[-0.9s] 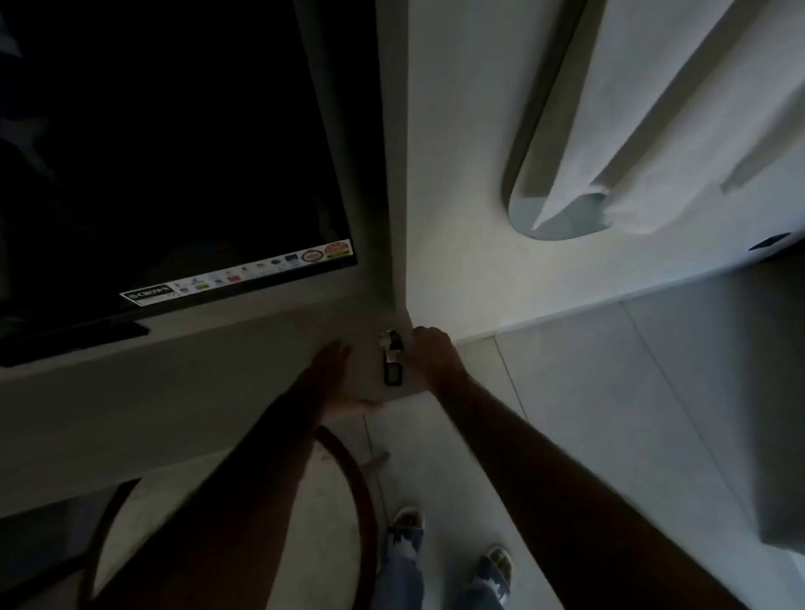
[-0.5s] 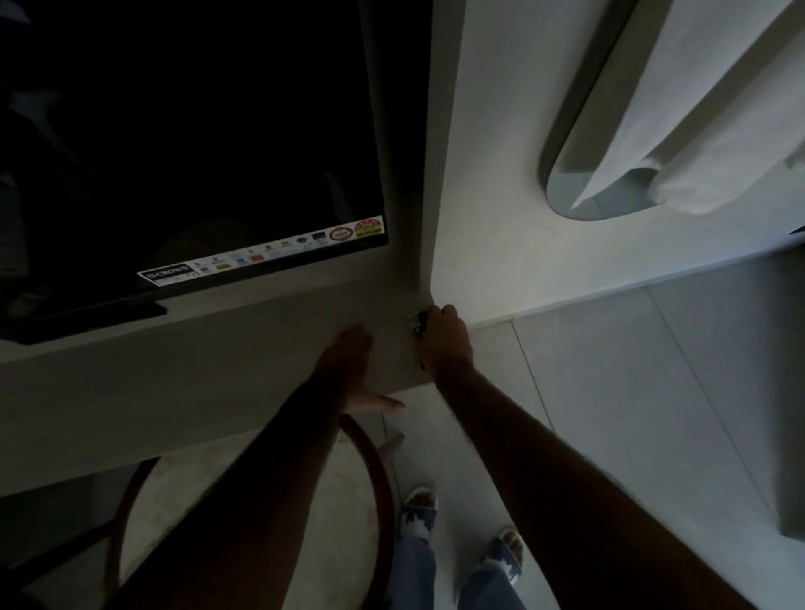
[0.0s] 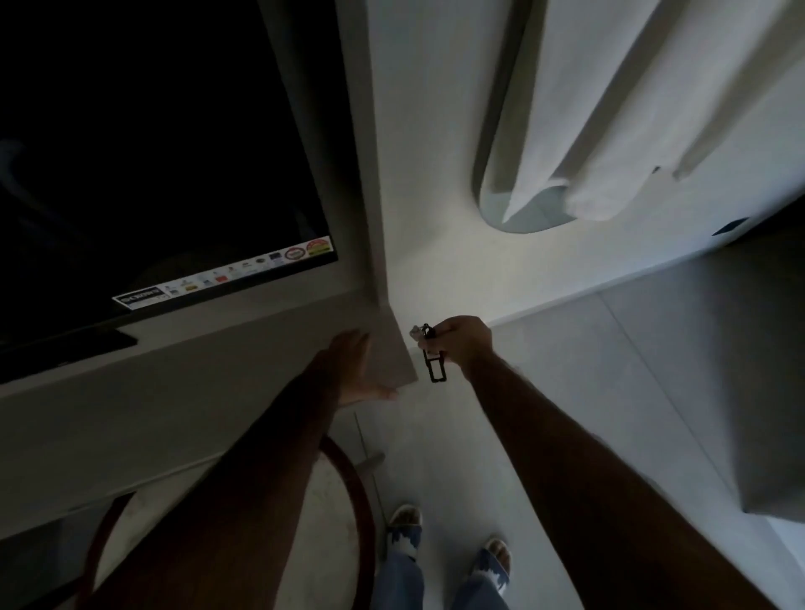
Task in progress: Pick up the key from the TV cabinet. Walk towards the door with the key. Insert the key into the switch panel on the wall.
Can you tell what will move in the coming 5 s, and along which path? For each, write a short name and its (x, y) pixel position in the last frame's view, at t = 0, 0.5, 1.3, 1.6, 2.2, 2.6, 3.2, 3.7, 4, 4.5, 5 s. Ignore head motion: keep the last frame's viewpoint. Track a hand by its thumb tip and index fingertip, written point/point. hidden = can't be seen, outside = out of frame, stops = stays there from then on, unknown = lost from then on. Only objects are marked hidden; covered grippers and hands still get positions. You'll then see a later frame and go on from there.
key with black fob and tag: (431, 351) (627, 336) outside outside outside outside outside outside outside outside outside
left hand: (396, 394)/(365, 327) (577, 357)/(544, 259) outside outside outside outside outside outside outside outside outside
right hand: (415, 348)/(426, 342) (629, 329)/(628, 323) outside outside outside outside outside outside outside outside outside

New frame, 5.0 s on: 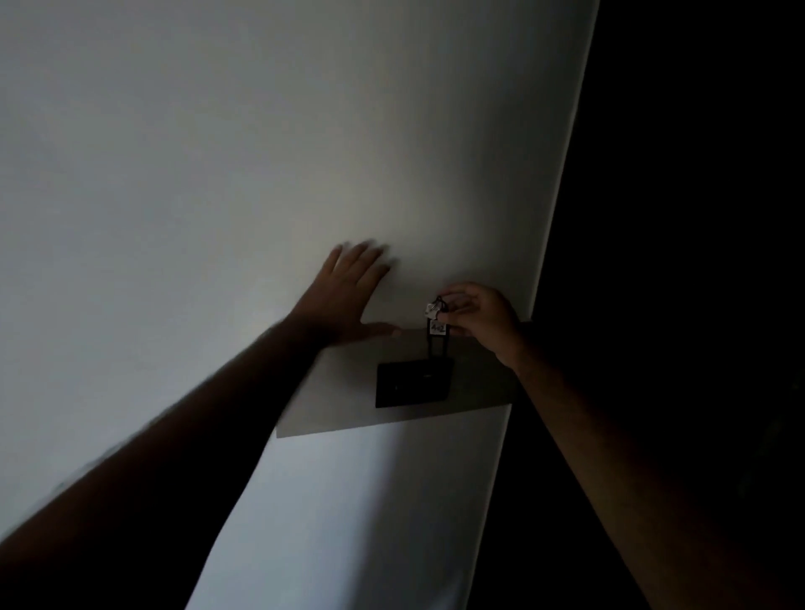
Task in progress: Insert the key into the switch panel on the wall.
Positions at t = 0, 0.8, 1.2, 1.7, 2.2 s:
key with black fob and tag: (436, 327) (444, 341) (433, 346) (431, 359) (429, 359)
left hand: (399, 328)/(385, 263) (408, 288)/(362, 230) stops
right hand: (439, 321)/(439, 297) (445, 342)/(445, 323) (436, 348)/(435, 327) (437, 362)/(432, 342) (435, 360)/(430, 341)

